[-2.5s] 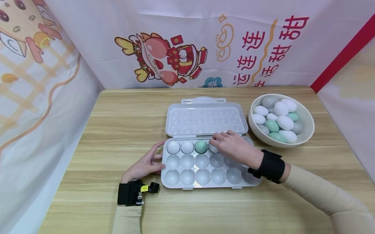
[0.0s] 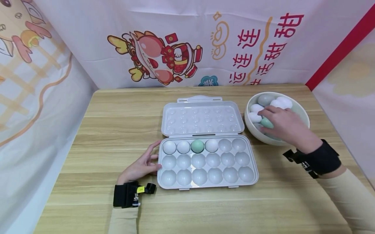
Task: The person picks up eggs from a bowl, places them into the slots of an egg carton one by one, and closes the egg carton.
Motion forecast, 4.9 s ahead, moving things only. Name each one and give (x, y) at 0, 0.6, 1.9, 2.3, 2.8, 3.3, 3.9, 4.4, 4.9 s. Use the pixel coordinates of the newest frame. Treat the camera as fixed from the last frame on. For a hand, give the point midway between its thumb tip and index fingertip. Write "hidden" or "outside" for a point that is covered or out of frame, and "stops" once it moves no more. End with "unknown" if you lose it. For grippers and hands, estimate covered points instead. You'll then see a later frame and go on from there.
white egg: (281, 121) (281, 121) (278, 120) (280, 120) (285, 119) (281, 118) (262, 125) (238, 136) (228, 142)
right hand: (256, 122) (268, 118) (270, 123) (273, 121) (278, 121) (275, 121) (258, 127) (236, 137) (226, 143)

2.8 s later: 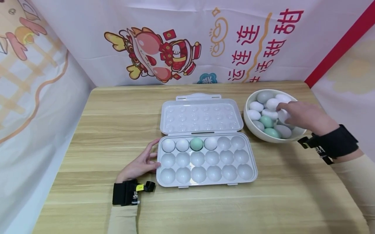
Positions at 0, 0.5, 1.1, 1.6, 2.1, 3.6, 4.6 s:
white egg: (284, 116) (280, 115) (262, 122) (238, 134) (227, 140) (225, 143) (225, 143)
right hand: (277, 118) (274, 118) (258, 124) (235, 135) (226, 141) (231, 129) (263, 111)

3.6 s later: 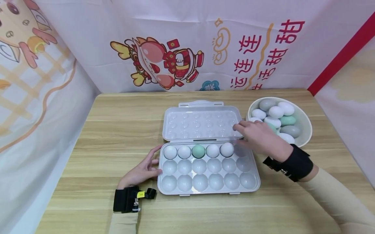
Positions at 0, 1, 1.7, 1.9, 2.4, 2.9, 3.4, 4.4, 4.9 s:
white egg: (276, 112) (276, 112) (272, 113) (273, 112) (277, 112) (280, 110) (270, 113) (252, 127) (244, 140)
right hand: (233, 136) (265, 119) (268, 115) (269, 113) (272, 115) (274, 114) (266, 115) (248, 129) (241, 140)

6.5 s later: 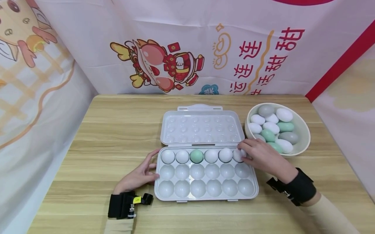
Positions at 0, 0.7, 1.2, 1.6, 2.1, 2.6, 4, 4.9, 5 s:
white egg: (284, 114) (284, 114) (284, 114) (284, 114) (282, 114) (280, 114) (281, 114) (270, 111) (269, 111)
right hand: (237, 154) (241, 144) (252, 132) (261, 127) (268, 122) (272, 117) (278, 114) (268, 113) (268, 114)

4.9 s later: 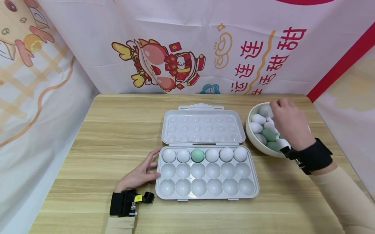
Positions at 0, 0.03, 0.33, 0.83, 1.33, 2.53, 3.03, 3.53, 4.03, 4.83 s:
white egg: (271, 111) (271, 111) (264, 114) (243, 124) (218, 137) (166, 168) (165, 170) stops
right hand: (270, 113) (269, 113) (261, 115) (241, 123) (217, 137) (168, 169) (165, 168) (166, 169) (173, 160) (216, 137)

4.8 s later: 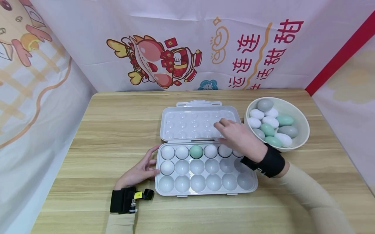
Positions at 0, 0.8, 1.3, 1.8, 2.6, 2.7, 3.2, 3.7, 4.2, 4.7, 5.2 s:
gray egg: (265, 105) (265, 105) (265, 105) (264, 105) (263, 106) (264, 106) (262, 108) (250, 110) (232, 119) (219, 133) (204, 145)
right hand: (214, 133) (247, 112) (263, 105) (264, 106) (262, 108) (262, 108) (260, 109) (247, 113) (231, 121) (218, 134) (203, 147)

